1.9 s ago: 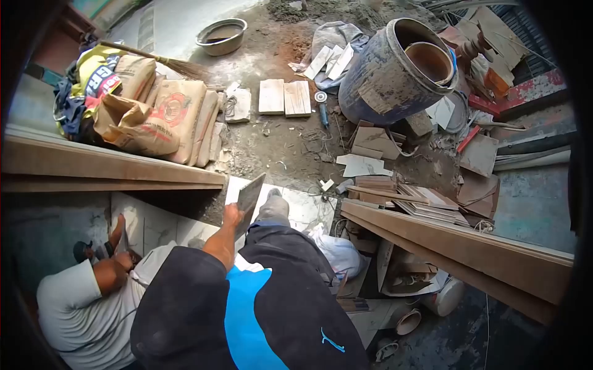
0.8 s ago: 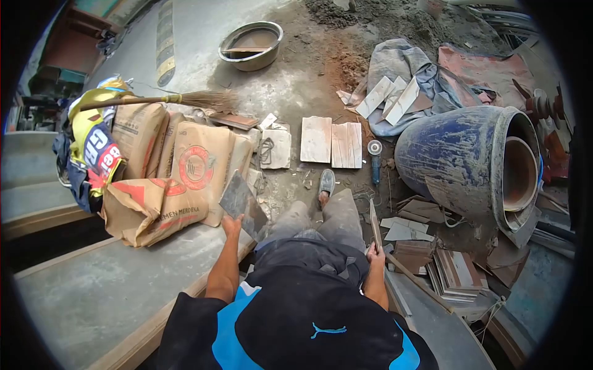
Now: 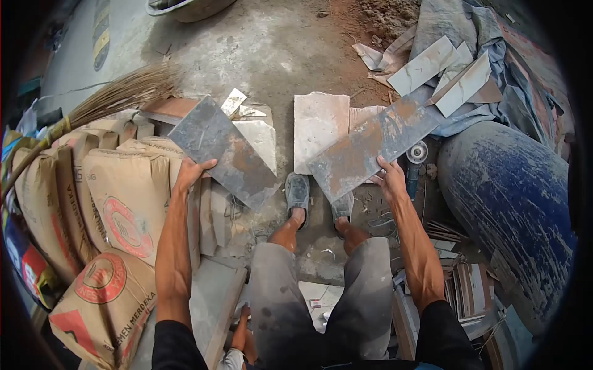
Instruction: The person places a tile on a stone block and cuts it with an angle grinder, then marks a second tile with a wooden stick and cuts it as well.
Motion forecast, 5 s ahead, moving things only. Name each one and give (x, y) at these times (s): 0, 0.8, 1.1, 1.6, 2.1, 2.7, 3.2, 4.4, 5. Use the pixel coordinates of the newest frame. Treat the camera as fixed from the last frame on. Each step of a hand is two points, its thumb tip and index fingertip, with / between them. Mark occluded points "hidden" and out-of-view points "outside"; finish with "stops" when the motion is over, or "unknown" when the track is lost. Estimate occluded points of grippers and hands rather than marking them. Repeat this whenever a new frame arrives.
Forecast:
grey rust-patterned rectangular tile: (225, 153) (244, 155) (246, 150) (246, 147) (270, 155) stops
grey rust-patterned rectangular tile: (378, 143) (352, 138) (351, 137) (348, 138) (351, 135) (352, 135) (358, 141) (371, 151) (371, 151)
blue angle grinder: (414, 166) (414, 166) (414, 166) (414, 166) (414, 165) (419, 187) (416, 193) (406, 175) (405, 181)
left hand: (215, 160)/(209, 153) (231, 154)/(226, 141) (231, 149)/(226, 142) (229, 148)/(219, 144) (336, 160)/(332, 127) (337, 160)/(342, 128) (340, 157)/(353, 126) (395, 206)/(399, 193) (395, 210)/(399, 202)
right hand: (380, 157)/(378, 155) (346, 152)/(342, 149) (342, 156)/(338, 161) (394, 162)/(393, 161) (405, 174)/(418, 171) (407, 193)/(416, 187) (408, 198)/(414, 190) (417, 176)/(403, 168) (422, 176)/(401, 171)

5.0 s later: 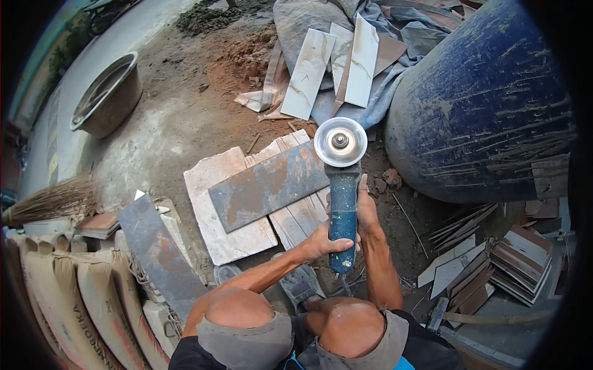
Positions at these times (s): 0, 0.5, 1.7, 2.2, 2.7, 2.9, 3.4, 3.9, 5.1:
grey rust-patterned rectangular tile: (271, 185) (271, 185) (289, 178) (291, 177) stops
blue angle grinder: (343, 194) (323, 186) (311, 174) (311, 166) stops
left hand: (352, 243)/(357, 232) (344, 235)/(331, 212) (297, 199)/(285, 165) (291, 197)/(286, 166) (291, 200)/(298, 179) stops
right hand: (366, 175)/(335, 191) (315, 221)/(323, 197) (310, 199)/(327, 185) (311, 189)/(326, 179) (306, 183)/(323, 175) (306, 183)/(323, 175) (306, 184)/(323, 176) stops

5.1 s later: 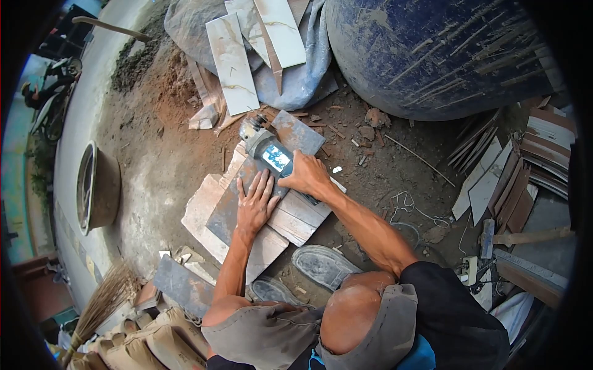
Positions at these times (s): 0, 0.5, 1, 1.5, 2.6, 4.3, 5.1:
blue angle grinder: (275, 157) (278, 159) (278, 159) (279, 158) (284, 163) (290, 166) (292, 169)
right hand: (283, 182)/(299, 163) (287, 184)/(302, 165) (288, 183)/(302, 164) (288, 183)/(302, 164) (294, 189)/(309, 169) (301, 191)/(314, 173) (303, 193)/(317, 172)

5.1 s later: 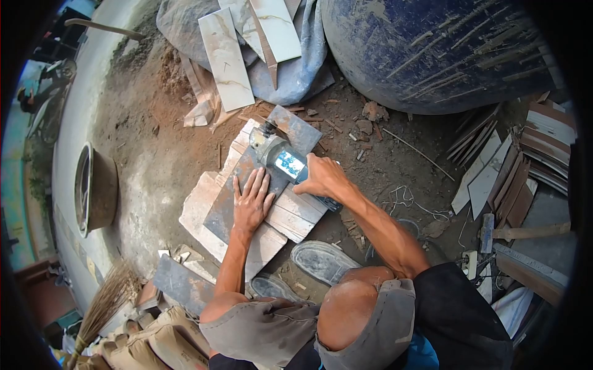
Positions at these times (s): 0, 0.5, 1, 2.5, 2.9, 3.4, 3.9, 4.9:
grey rust-patterned rectangular tile: (262, 175) (262, 175) (262, 175) (262, 175) (254, 182) (255, 178) (273, 186) (286, 199)
blue angle grinder: (289, 165) (285, 165) (288, 165) (286, 164) (314, 166) (344, 166) (343, 167) (339, 173)
left hand: (273, 194)/(267, 175) (271, 194)/(252, 172) (263, 193)/(235, 174) (264, 198)/(230, 175) (265, 226)/(231, 188) (264, 225)/(226, 190) (296, 228)/(249, 209) (280, 258)/(269, 262)
right hand: (300, 190)/(315, 167) (297, 192)/(310, 167) (300, 191)/(313, 166) (298, 194)/(312, 165) (317, 201)/(330, 172) (342, 202)/(355, 172) (338, 203)/(352, 175) (333, 207)/(347, 182)

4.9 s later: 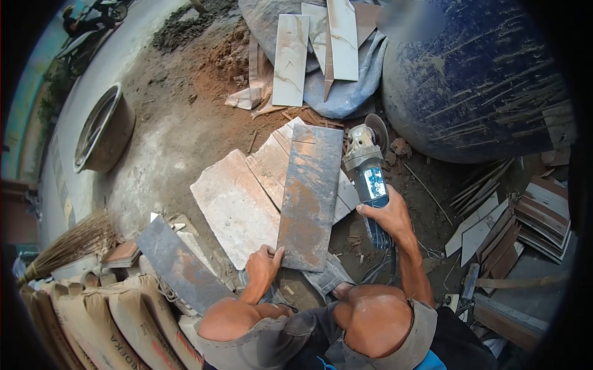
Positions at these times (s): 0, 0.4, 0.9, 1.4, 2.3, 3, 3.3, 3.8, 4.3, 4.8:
grey rust-patterned rectangular tile: (309, 197) (325, 198) (334, 185) (338, 181) stops
blue angle grinder: (372, 181) (359, 168) (319, 147) (304, 141) stops
left hand: (285, 252)/(271, 254) (313, 259)/(311, 258) (326, 245)/(327, 248) (328, 243)/(326, 247) stops
right hand: (361, 208)/(374, 193) (349, 194)/(363, 180) (314, 172)/(333, 159) (298, 165)/(319, 152) (299, 163)/(318, 149) (299, 163)/(318, 151) (299, 163)/(319, 151) (297, 162)/(317, 152) stops

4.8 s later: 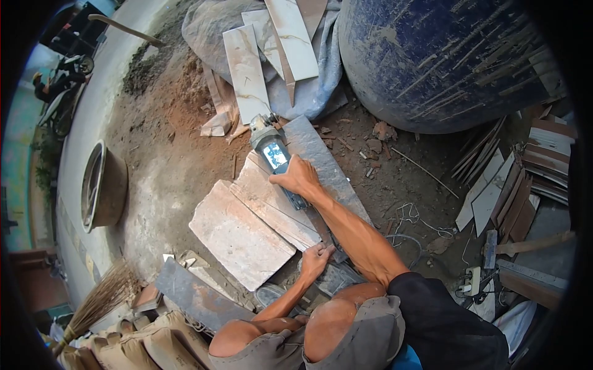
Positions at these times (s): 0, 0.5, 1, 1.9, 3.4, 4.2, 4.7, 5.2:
blue angle grinder: (275, 157) (277, 160) (279, 162) (281, 164) hidden (283, 167) stops

